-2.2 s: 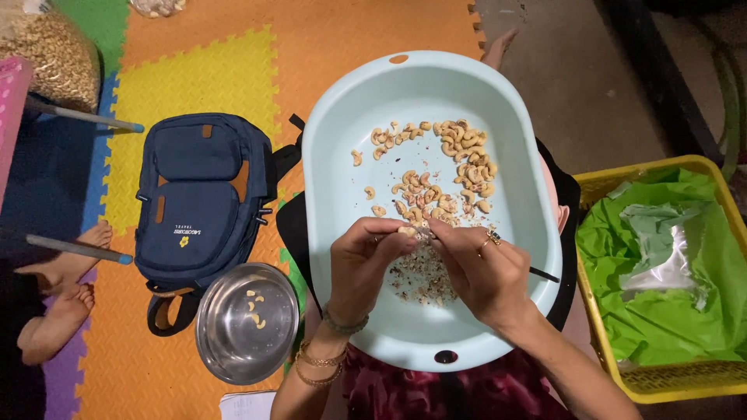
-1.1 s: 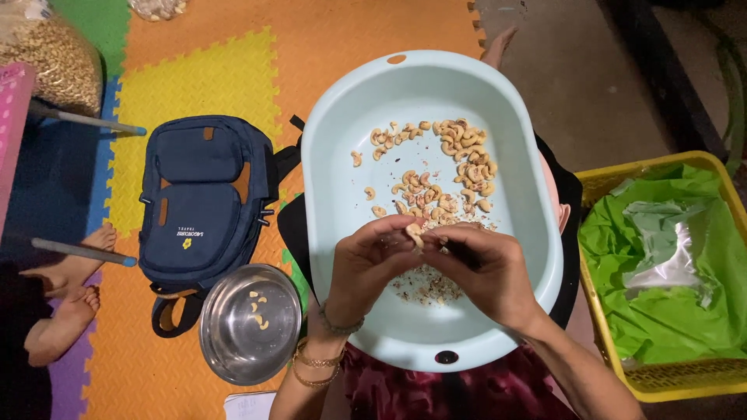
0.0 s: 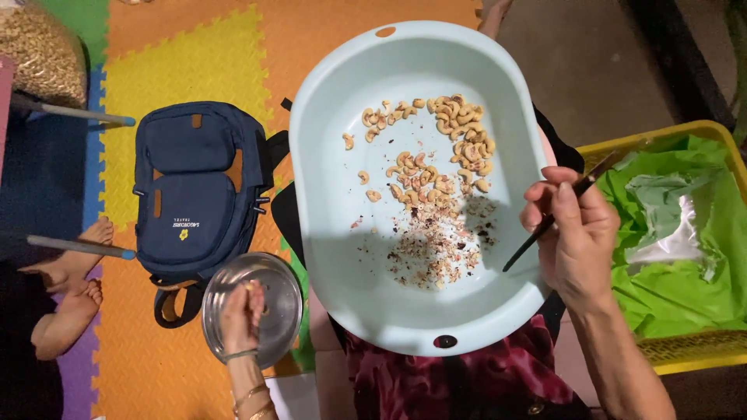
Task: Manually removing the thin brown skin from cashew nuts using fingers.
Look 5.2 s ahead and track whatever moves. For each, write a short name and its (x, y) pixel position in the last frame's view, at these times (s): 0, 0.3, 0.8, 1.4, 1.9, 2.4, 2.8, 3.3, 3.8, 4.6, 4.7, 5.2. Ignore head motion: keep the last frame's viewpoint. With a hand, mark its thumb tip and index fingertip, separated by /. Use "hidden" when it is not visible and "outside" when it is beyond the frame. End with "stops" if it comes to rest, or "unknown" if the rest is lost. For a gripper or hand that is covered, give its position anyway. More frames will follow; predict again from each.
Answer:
pale cashew nut: (249, 286) (277, 313) stops
cashew nut with brown skin patches: hidden hidden hidden (462, 176) (431, 214) (404, 216) stops
thin black peeling knife: (553, 215) (552, 219) (542, 219) (518, 235) (469, 211) (466, 240) (470, 243) (474, 242) (468, 243) (471, 243) stops
left hand: (246, 284)/(252, 281) (257, 294)/(234, 299) (436, 182)/(451, 175) (459, 184)/(465, 170) (428, 232)/(437, 198) (400, 232)/(404, 200) (400, 233)/(407, 204) (398, 237)/(406, 208) (397, 234)/(405, 204) (395, 241)/(400, 211) (396, 240)/(401, 211) (401, 239)/(406, 210)
right hand: (560, 190)/(546, 178) (555, 194)/(542, 180) (544, 194)/(532, 181) (503, 200)/(500, 187) (440, 216)/(438, 203) (435, 236)/(415, 220) (434, 237)/(416, 223) (430, 240)/(414, 226) (427, 235)/(409, 223) (425, 240)/(413, 229) (427, 241)/(415, 230) (425, 230)/(417, 225)

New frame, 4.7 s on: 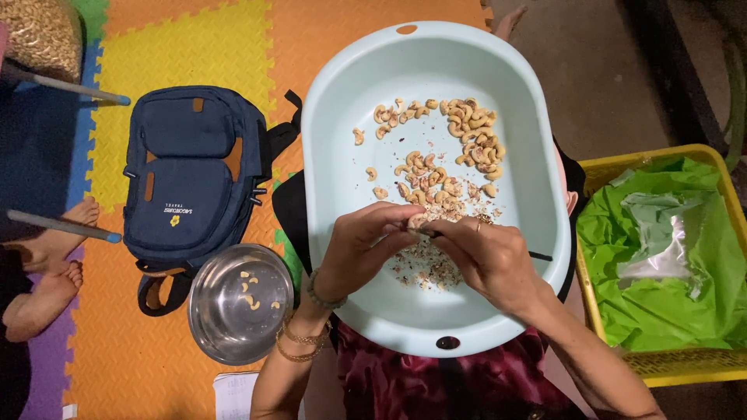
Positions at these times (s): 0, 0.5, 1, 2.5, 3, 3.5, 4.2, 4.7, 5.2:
cashew nut with brown skin patches: (417, 220) (417, 218) (413, 218) (411, 222) (406, 217) (412, 226) (401, 205) stops
thin black peeling knife: (486, 245) (488, 242) (488, 242) (488, 241) (489, 240) (462, 233) (460, 235) stops
left hand: (409, 238)/(418, 209) (414, 237)/(421, 208) (414, 236)/(417, 203) (409, 236)/(417, 212) (406, 231)/(411, 203) (403, 233)/(416, 218) (394, 213)/(402, 191) stops
right hand: (440, 240)/(430, 228) (440, 229)/(433, 223) (438, 231)/(430, 222) (431, 233)/(427, 225) (447, 227)/(437, 218) (420, 231)/(420, 217) (437, 224)/(415, 214) stops

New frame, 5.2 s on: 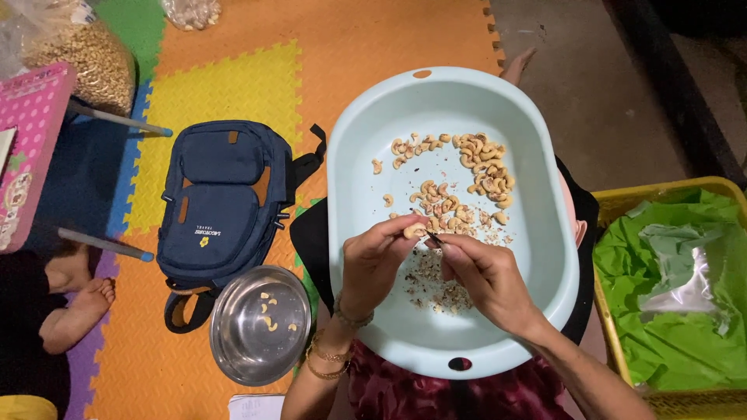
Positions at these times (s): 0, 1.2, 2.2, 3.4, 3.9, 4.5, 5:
thin black peeling knife: (469, 262) (472, 275) (474, 274) (471, 249) (465, 252) (480, 260) (488, 259)
left hand: (409, 237)/(414, 216) (415, 234)/(422, 215) (418, 225)/(423, 212) (417, 235)/(424, 218) (419, 243)/(424, 225) (410, 253)/(411, 224) (419, 253)/(417, 225)
right hand: (449, 250)/(426, 240) (449, 249)/(422, 243) (449, 233)/(449, 276) (432, 238)/(429, 228) (425, 237)/(421, 230) (437, 249)/(417, 241) (442, 256)/(423, 242)

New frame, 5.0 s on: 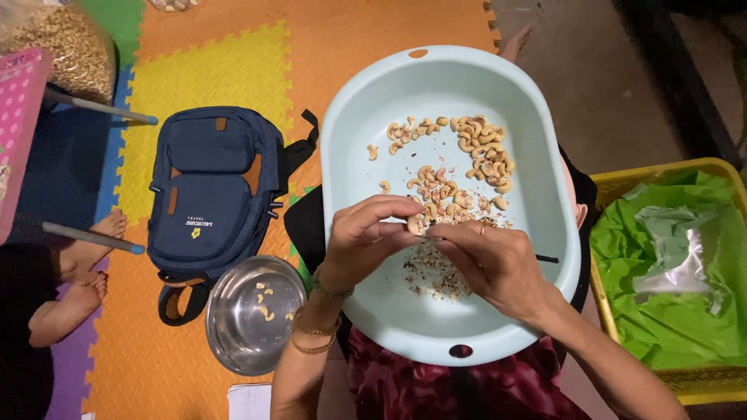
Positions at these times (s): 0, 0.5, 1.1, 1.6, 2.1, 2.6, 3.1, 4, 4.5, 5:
cashew nut with brown skin patches: (417, 224) (414, 225) (414, 224) (418, 231) (411, 229) (409, 231) (407, 231) (362, 243) (377, 231) (375, 234)
thin black peeling knife: (490, 246) (491, 248) (494, 247) (494, 245) (489, 247) (492, 244) (484, 247) (475, 236) (464, 243) (461, 241)
left hand: (418, 241)/(416, 212) (416, 238)/(414, 213) (417, 240)/(414, 211) (416, 249)/(419, 218) (408, 248)/(410, 216) (410, 249)/(411, 217) (410, 252)/(410, 221) (368, 249)/(368, 231) (385, 243)/(380, 219) (298, 262)/(290, 250)
right hand: (442, 243)/(423, 229) (452, 242)/(436, 232) (446, 242)/(432, 232) (439, 241)/(431, 233) (437, 246)/(425, 236) (436, 238)/(428, 231) (431, 243)/(425, 230) (449, 232)/(441, 222) (439, 239)/(427, 228) (441, 240)/(430, 230)

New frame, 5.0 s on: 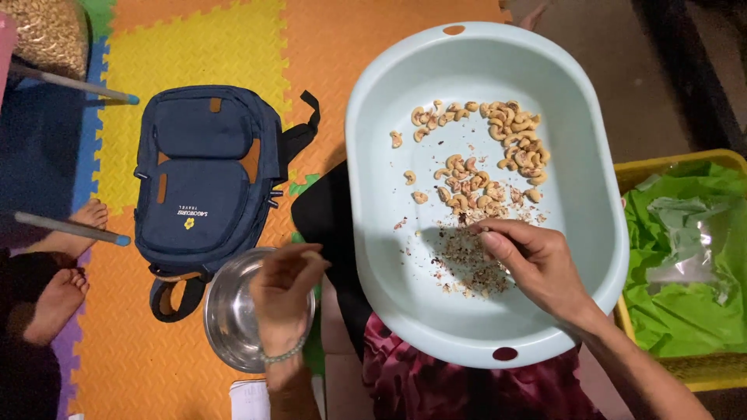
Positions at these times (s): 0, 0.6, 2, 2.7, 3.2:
cashew nut with brown skin patches: (419, 234) (419, 240) (457, 223) (452, 223) (448, 222)
thin black peeling knife: (509, 240) (485, 264) (509, 249) (506, 249) (498, 248)
left hand: (323, 262)/(316, 249) (424, 254)/(421, 224) (457, 232)/(450, 215) (454, 230)/(449, 217) (444, 229)/(447, 212)
right hand: (488, 239)/(472, 227) (456, 260)/(443, 249) (489, 237)/(465, 224) (485, 236)/(462, 223) (483, 234)/(454, 231)

